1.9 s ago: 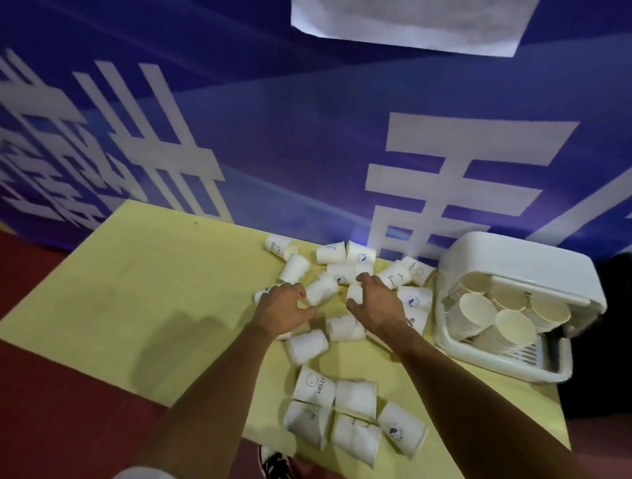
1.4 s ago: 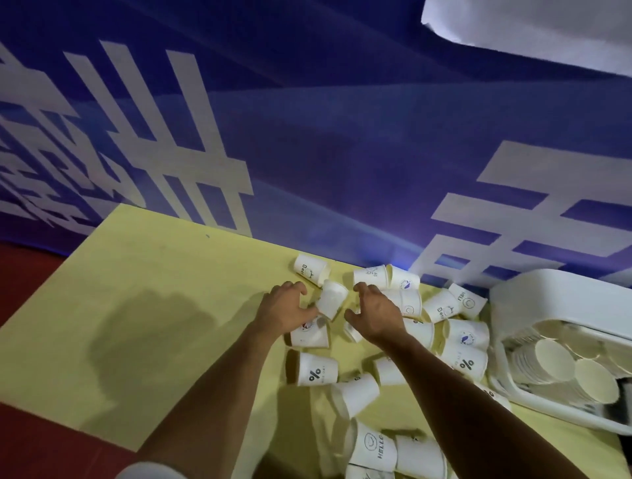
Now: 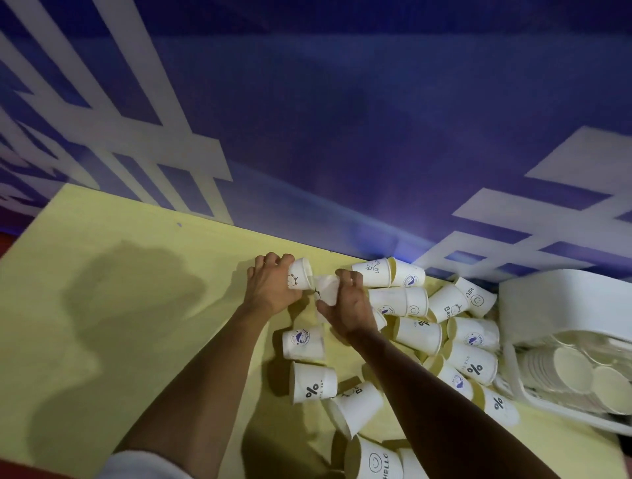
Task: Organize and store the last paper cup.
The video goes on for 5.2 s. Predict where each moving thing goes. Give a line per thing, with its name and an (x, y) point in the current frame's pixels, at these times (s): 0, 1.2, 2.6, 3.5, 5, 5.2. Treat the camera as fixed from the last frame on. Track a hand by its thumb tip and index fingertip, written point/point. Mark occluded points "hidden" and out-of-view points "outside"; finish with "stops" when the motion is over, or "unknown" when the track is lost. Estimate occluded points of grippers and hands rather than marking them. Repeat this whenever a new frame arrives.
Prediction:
white paper cup with black drawing: (299, 275) (542, 405) (589, 426) (575, 437) outside (619, 395)
white paper cup: (328, 289) (599, 413) outside outside hidden hidden
left hand: (300, 290)/(292, 262) (576, 450)/(534, 395) (630, 471)/(596, 414) outside/(588, 429) (621, 458)/(582, 416) (617, 455)/(577, 415)
right hand: (318, 303)/(337, 276) (590, 446)/(621, 396) (627, 415)/outside outside outside outside

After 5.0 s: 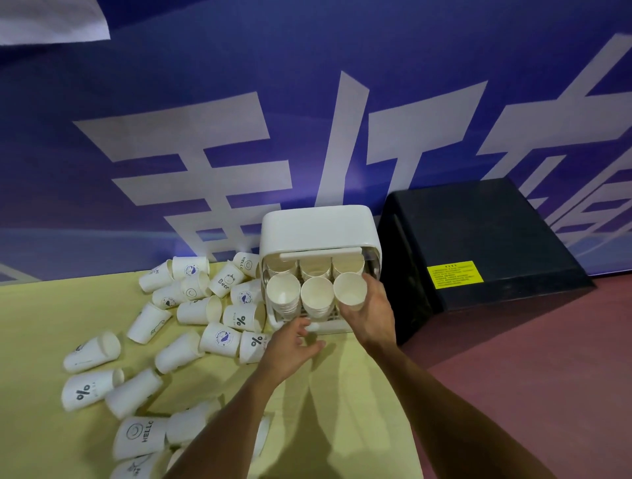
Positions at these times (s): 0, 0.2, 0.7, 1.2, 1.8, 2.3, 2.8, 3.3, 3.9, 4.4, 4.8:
white HELLO smiley paper cup: (140, 437) (140, 437) (140, 437) (140, 437) (140, 437) (140, 437) (132, 439) (130, 437) (137, 389) (199, 346) (275, 346)
white paper cup with black drawing: (138, 468) (138, 468) (138, 468) (138, 468) (138, 468) (138, 468) outside (141, 478) (118, 451) (159, 371) (242, 346)
left hand: (326, 342)/(311, 322) (324, 341)/(309, 323) (316, 338)/(305, 320) (242, 360)/(233, 342) (136, 456)/(117, 444) outside/(105, 473) outside/(130, 467) outside/(132, 461) (117, 477)/(108, 442) (158, 396)/(147, 368) (239, 369)/(232, 341)
right hand: (339, 303)/(358, 276) (339, 312)/(359, 283) (331, 307)/(344, 286) (264, 343)/(279, 314) (158, 430)/(167, 392) (132, 453)/(138, 415) (131, 451)/(141, 411) (131, 453)/(140, 417) (133, 405)/(155, 372) (196, 360)/(218, 334) (277, 355)/(292, 341)

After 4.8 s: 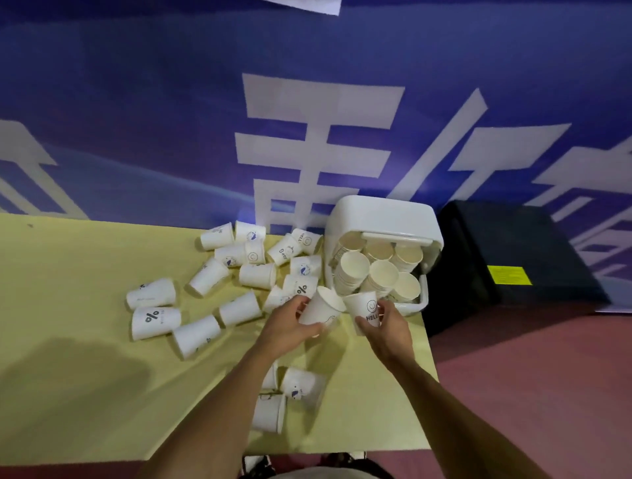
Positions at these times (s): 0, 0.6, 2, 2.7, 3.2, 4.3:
white HELLO smiley paper cup: (362, 309) (427, 288) (432, 281) (432, 281) hidden hidden
white paper cup with black drawing: (322, 307) (392, 301) (410, 308) (441, 273) (416, 281) (409, 285)
left hand: (325, 325)/(312, 302) (392, 321)/(374, 297) (418, 325)/(398, 308) (405, 327)/(391, 309) (397, 317)/(381, 304) (314, 349)/(299, 338)
right hand: (359, 318)/(371, 308) (419, 303)/(427, 292) (417, 301)/(421, 302) (432, 279)/(450, 268) (413, 290)/(429, 272) (326, 351)/(329, 332)

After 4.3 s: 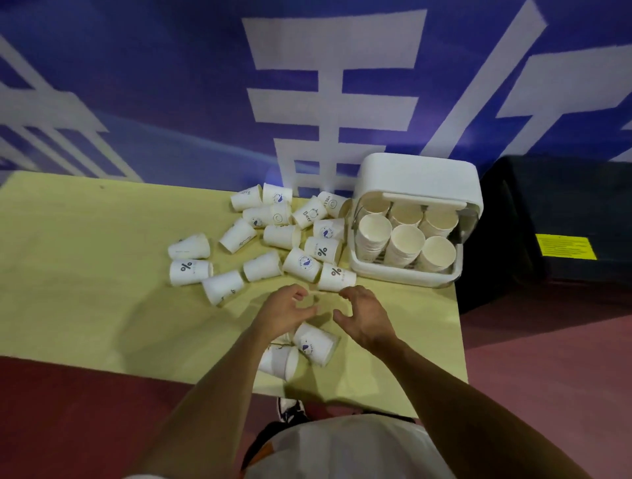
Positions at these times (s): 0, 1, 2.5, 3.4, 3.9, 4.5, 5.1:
white paper cup with blue logo: (315, 343) (312, 340) (464, 259) (446, 245) (452, 246) stops
white paper cup with black print: hidden (282, 320) (386, 281) (390, 281) (406, 278) (420, 273) (457, 240)
left hand: (320, 308)/(309, 297) (280, 335)/(283, 304) (390, 296)/(381, 263) (396, 290)/(385, 264) (417, 281)/(403, 264) (423, 289)/(409, 264) (409, 285)/(395, 267)
right hand: (334, 311)/(341, 294) (312, 359)/(326, 328) (447, 265)/(481, 247) (435, 258)/(456, 232) (430, 258)/(438, 253) (424, 266)/(440, 258) (446, 245)/(471, 231)

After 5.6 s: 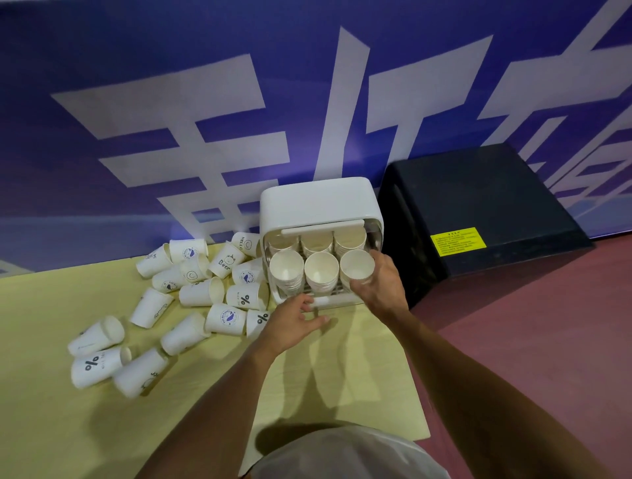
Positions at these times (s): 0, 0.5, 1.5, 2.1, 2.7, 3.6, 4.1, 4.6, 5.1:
white paper cup with black drawing: hidden hidden (215, 440) (212, 439) (220, 410) (236, 359) (290, 326) (312, 311) (314, 311)
white paper cup with percent sign: (258, 323) (258, 323) (258, 323) (258, 323) (249, 332) (261, 332) (328, 306) (360, 266) (359, 257)
left hand: (328, 318)/(314, 300) (314, 329)/(302, 314) (210, 420)/(199, 407) (213, 462)/(206, 416) (223, 430)/(220, 390) (243, 379)/(228, 356) (297, 342)/(281, 315) (318, 325)/(303, 299) (318, 327)/(307, 298)
right hand: (348, 282)/(366, 256) (338, 288)/(355, 261) (241, 361)/(244, 335) (235, 364)/(237, 337) (253, 344)/(256, 319) (266, 346)/(278, 318) (324, 318)/(344, 292) (349, 274)/(375, 254) (349, 269)/(374, 242)

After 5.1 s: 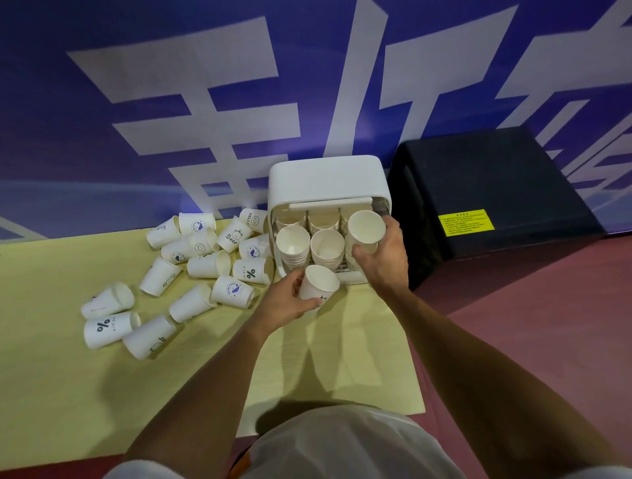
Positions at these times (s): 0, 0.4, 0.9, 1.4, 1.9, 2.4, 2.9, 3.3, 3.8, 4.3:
white paper cup with black drawing: (318, 286) (318, 286) (328, 281) (356, 253) (369, 236) (359, 241) stops
white paper cup with percent sign: (365, 231) (361, 246) (358, 250) (358, 250) (358, 250) hidden hidden hidden hidden hidden
white paper cup with cartoon and lettering: (149, 337) (149, 337) (149, 337) (149, 337) (149, 337) (149, 337) (149, 337) (149, 337) (153, 324) (152, 325)
left hand: (322, 300)/(312, 272) (323, 296)/(312, 270) (336, 291)/(322, 266) (332, 298)/(320, 277) (332, 291)/(320, 276) (314, 294)/(302, 282) (250, 313)/(239, 302) (155, 328)/(149, 312) (163, 330)/(160, 307) (158, 330)/(157, 306)
right hand: (354, 245)/(381, 219) (356, 256)/(383, 233) (331, 271)/(352, 257) (347, 251)/(369, 236) (358, 242)/(384, 221) (343, 250)/(360, 227) (277, 274)/(291, 253) (183, 317)/(196, 293) (194, 320)/(189, 289) (195, 317)/(192, 289)

